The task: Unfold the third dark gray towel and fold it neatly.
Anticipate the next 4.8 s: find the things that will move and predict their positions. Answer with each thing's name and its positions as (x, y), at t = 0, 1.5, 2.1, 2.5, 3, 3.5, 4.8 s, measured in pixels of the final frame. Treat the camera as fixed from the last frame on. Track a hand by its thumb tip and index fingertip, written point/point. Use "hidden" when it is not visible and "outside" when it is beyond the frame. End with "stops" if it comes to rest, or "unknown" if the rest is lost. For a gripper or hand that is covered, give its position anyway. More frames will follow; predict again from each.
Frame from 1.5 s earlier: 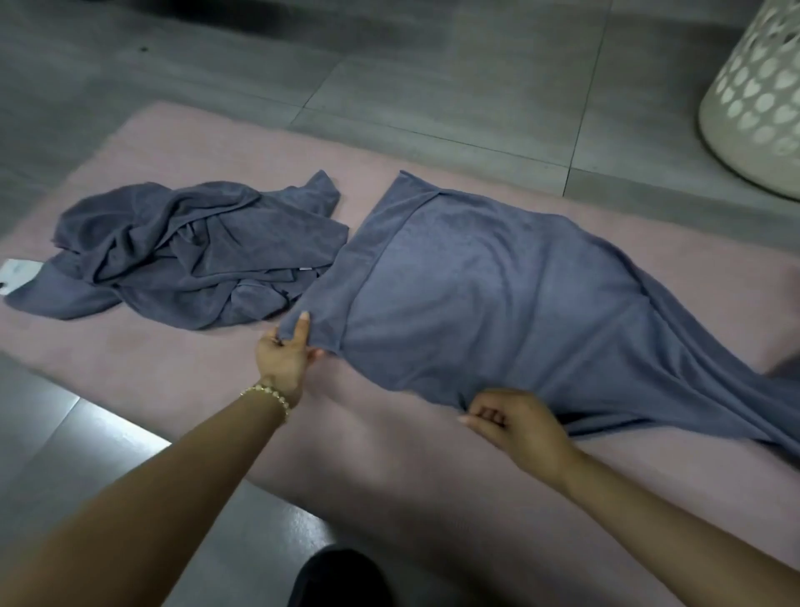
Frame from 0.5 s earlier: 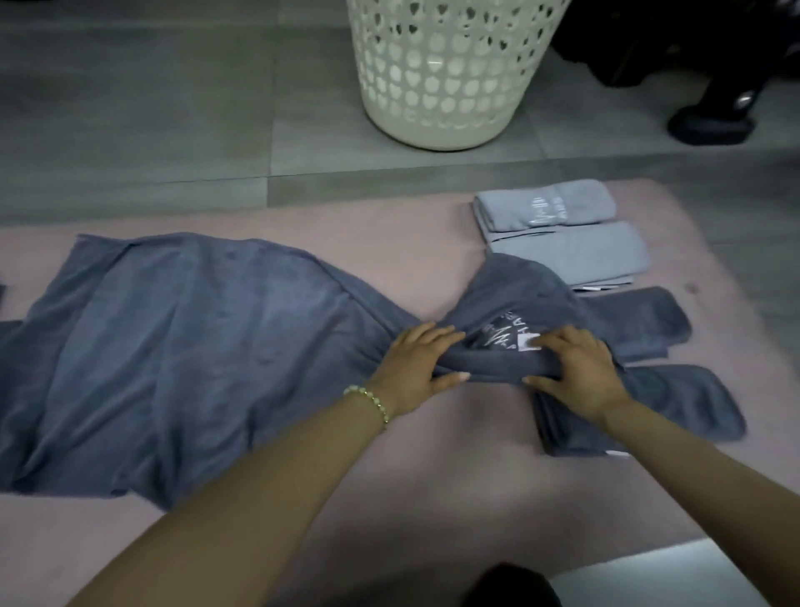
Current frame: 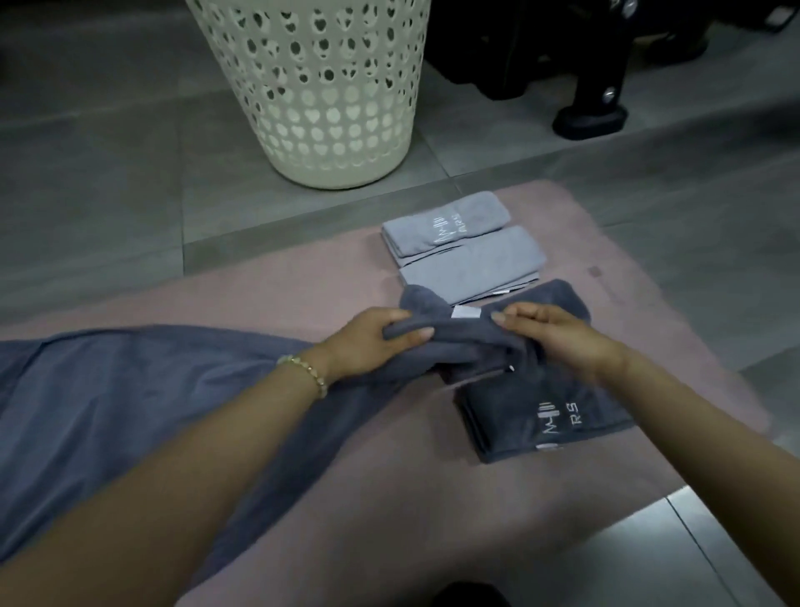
dark gray towel with white logo: (175, 388) (206, 400) (139, 418) (146, 428) (126, 423) (74, 432) (162, 448)
left hand: (427, 334)/(417, 348) (387, 315)/(393, 321) outside/(25, 518) outside outside outside outside
right hand: (488, 323)/(499, 336) (401, 275)/(370, 312) (62, 502)/(68, 482) (37, 557)/(34, 518) (27, 557)/(57, 537) outside/(0, 561) (220, 456)/(245, 437)

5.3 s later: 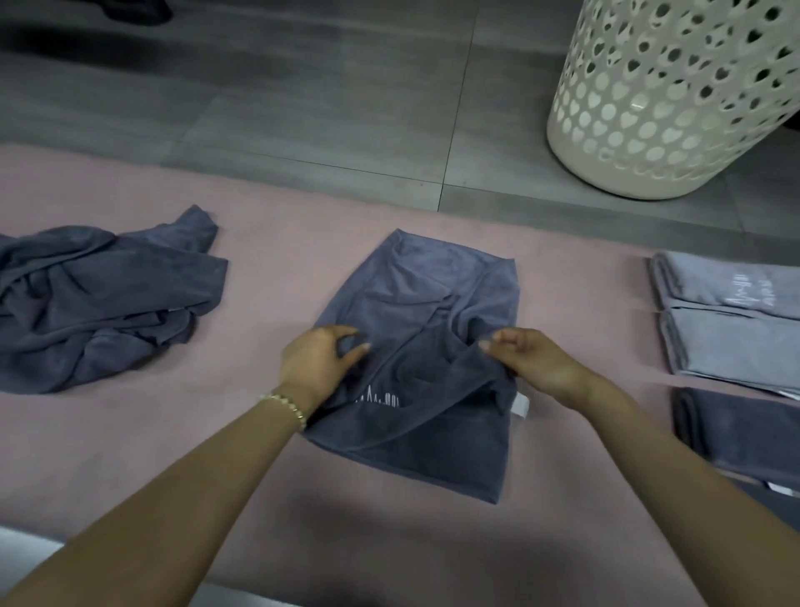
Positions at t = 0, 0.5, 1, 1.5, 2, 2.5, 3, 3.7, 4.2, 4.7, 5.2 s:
dark gray towel with white logo: (425, 363) (426, 361) (419, 376) (447, 335) hidden hidden hidden hidden hidden (545, 492) (486, 372)
left hand: (369, 338)/(358, 327) (401, 324)/(402, 308) (395, 332)/(415, 345) (436, 210)/(481, 195) unknown
right hand: (477, 344)/(486, 358) (455, 327)/(446, 330) (412, 329)/(390, 337) (515, 143)/(493, 176) unknown

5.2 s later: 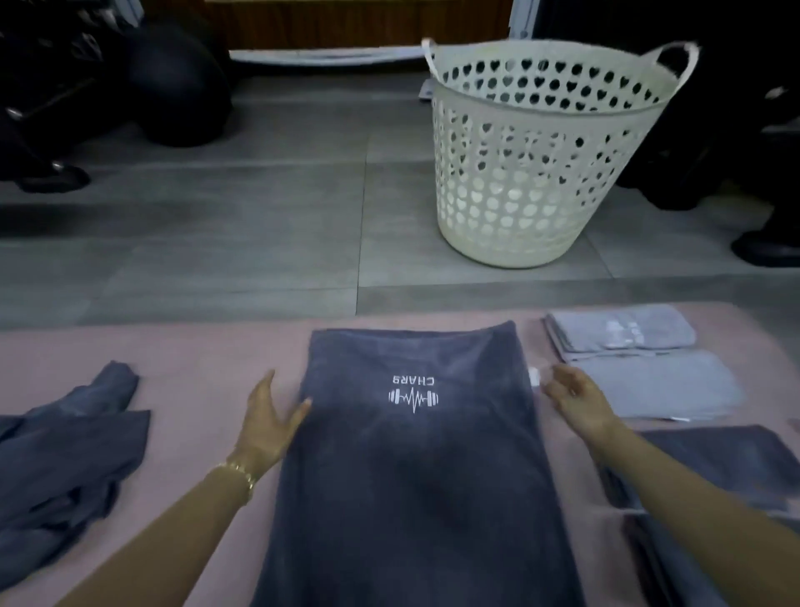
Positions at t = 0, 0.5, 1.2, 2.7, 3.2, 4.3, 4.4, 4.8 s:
dark gray towel with white logo: (419, 469) (418, 490) (411, 488) (412, 415) (414, 565) stops
left hand: (307, 407)/(269, 380) (320, 541)/(311, 537) (253, 600)/(242, 593) (314, 433)/(301, 439) outside (301, 457)/(288, 459) (294, 453)/(287, 460) (302, 452)/(292, 449)
right hand: (543, 388)/(550, 370) (535, 572)/(549, 561) outside (519, 434)/(528, 439) outside (511, 444)/(532, 450) (519, 445)/(532, 452) (524, 433)/(531, 440)

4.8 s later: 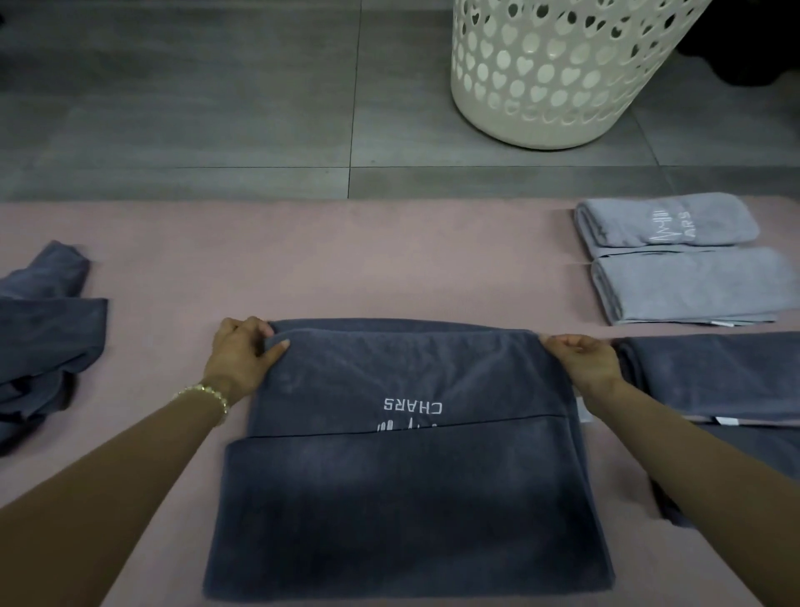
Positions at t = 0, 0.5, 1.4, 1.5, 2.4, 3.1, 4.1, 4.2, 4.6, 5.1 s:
dark gray towel with white logo: (410, 457) (413, 446) (421, 407) (420, 406) (415, 417) (482, 419) (510, 433) (513, 433) (514, 398) (427, 452)
left hand: (286, 347)/(274, 344) (288, 342)/(274, 315) (296, 337)/(292, 357) (287, 358)/(277, 376) (278, 448)/(245, 440) (472, 406)/(482, 371) (514, 367)/(485, 342) (517, 375)/(487, 352) (552, 352)/(569, 311) (328, 458)/(292, 413)
right hand: (541, 333)/(548, 341) (551, 340)/(569, 325) (561, 355)/(562, 361) (559, 376)/(563, 387) (516, 448)/(533, 399) (559, 381)/(497, 408) (575, 402)/(580, 431) (575, 403)/(580, 432) (580, 427)/(537, 454) (525, 469)/(540, 447)

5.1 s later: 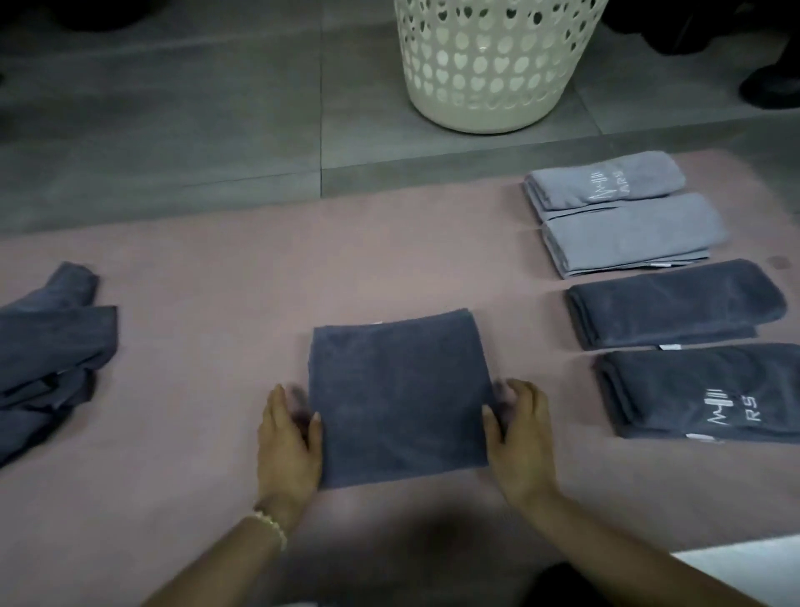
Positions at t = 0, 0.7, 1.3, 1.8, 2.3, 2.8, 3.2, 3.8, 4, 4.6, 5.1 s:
dark gray towel with white logo: (400, 398) (407, 391) (401, 421) (406, 408) (399, 415) (400, 412) (404, 372) (456, 286) (514, 250) (614, 173) (612, 197)
left hand: (316, 413)/(281, 378) (376, 482)/(381, 409) (314, 403)/(339, 417) (314, 390)/(313, 420) (316, 397)/(309, 433) (336, 430)/(361, 444) (363, 337)/(380, 342) (432, 188)/(435, 222) (450, 192)/(448, 201) (480, 226)/(473, 204) (483, 227)/(471, 206)
right hand: (485, 402)/(500, 385) (456, 464)/(448, 398) (451, 408)/(447, 413) (468, 369)/(479, 376) (422, 381)/(428, 350) (380, 414)/(373, 375) (382, 338)/(388, 330) (447, 242)/(438, 246) (512, 201)/(501, 207) (610, 129)/(599, 148) (604, 163)/(607, 184)

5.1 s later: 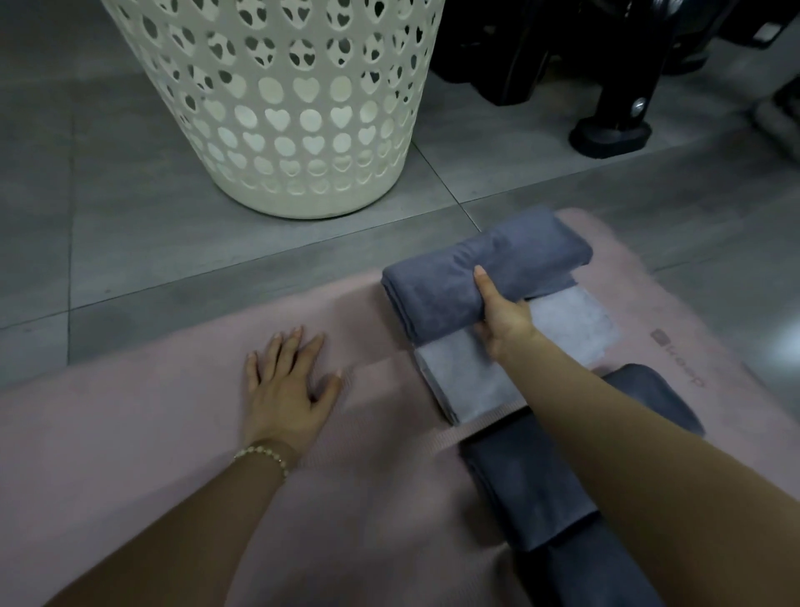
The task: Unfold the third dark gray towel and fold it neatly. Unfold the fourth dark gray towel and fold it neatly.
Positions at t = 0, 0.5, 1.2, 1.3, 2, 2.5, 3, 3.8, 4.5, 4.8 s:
dark gray towel with white logo: (485, 273) (469, 258) stops
left hand: (337, 374)/(319, 333) (300, 474)/(280, 399) unknown
right hand: (470, 264)/(478, 277) (427, 356)/(464, 322) outside outside outside outside outside outside outside outside

